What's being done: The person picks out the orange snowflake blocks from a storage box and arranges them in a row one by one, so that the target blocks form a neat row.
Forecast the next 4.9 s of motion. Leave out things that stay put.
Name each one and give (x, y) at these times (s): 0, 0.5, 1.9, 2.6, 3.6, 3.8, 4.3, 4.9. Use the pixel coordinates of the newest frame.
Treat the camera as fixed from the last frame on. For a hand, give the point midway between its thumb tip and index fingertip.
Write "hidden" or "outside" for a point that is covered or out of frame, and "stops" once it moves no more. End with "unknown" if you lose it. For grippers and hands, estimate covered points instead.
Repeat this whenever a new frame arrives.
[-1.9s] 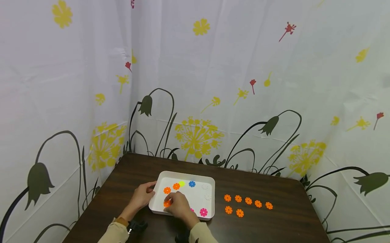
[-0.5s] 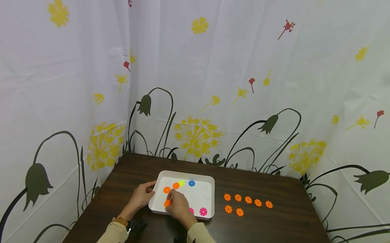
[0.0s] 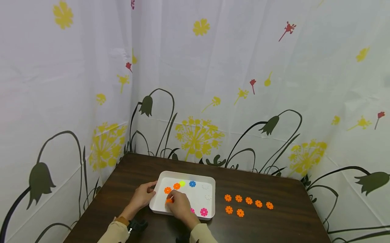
orange snowflake block: (169, 200) (187, 192) (242, 201) (250, 211) (250, 214) stops
right hand: (161, 200) (178, 190) (233, 199) (239, 207) (240, 210) (241, 208) (230, 194) (209, 183)

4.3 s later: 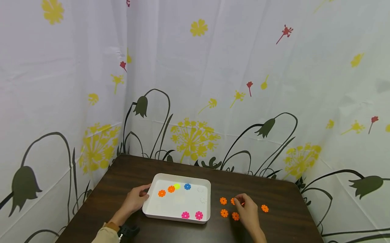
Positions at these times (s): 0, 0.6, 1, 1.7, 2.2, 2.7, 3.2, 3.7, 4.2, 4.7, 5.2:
right hand: (226, 197) (205, 186) (197, 184) (183, 183) (177, 184) (173, 185) (169, 184) (164, 186) (165, 191) stops

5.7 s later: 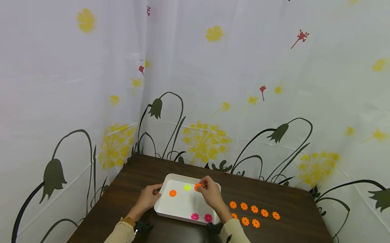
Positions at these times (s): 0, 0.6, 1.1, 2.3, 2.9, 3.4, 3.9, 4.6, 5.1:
orange snowflake block: (198, 187) (218, 189) (229, 193) (252, 207) (262, 217) (266, 224) stops
right hand: (191, 184) (211, 186) (221, 189) (244, 204) (255, 214) (258, 220) (258, 220) (248, 212) (226, 200)

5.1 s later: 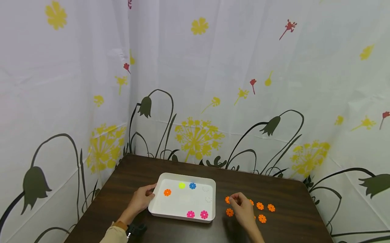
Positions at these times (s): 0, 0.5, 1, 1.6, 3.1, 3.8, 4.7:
right hand: (221, 197) (197, 193) (185, 188) (179, 187) (164, 187) (161, 189) (161, 194)

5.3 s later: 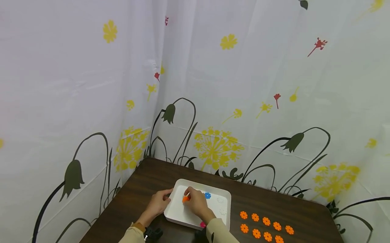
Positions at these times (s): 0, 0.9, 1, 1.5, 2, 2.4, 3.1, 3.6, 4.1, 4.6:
orange snowflake block: (185, 199) (213, 189) (217, 189) (224, 192) (237, 203) (251, 206) (277, 220) (286, 228) (292, 237) (292, 240)
right hand: (178, 197) (202, 186) (205, 187) (214, 189) (227, 197) (240, 201) (265, 213) (274, 222) (282, 230) (281, 232)

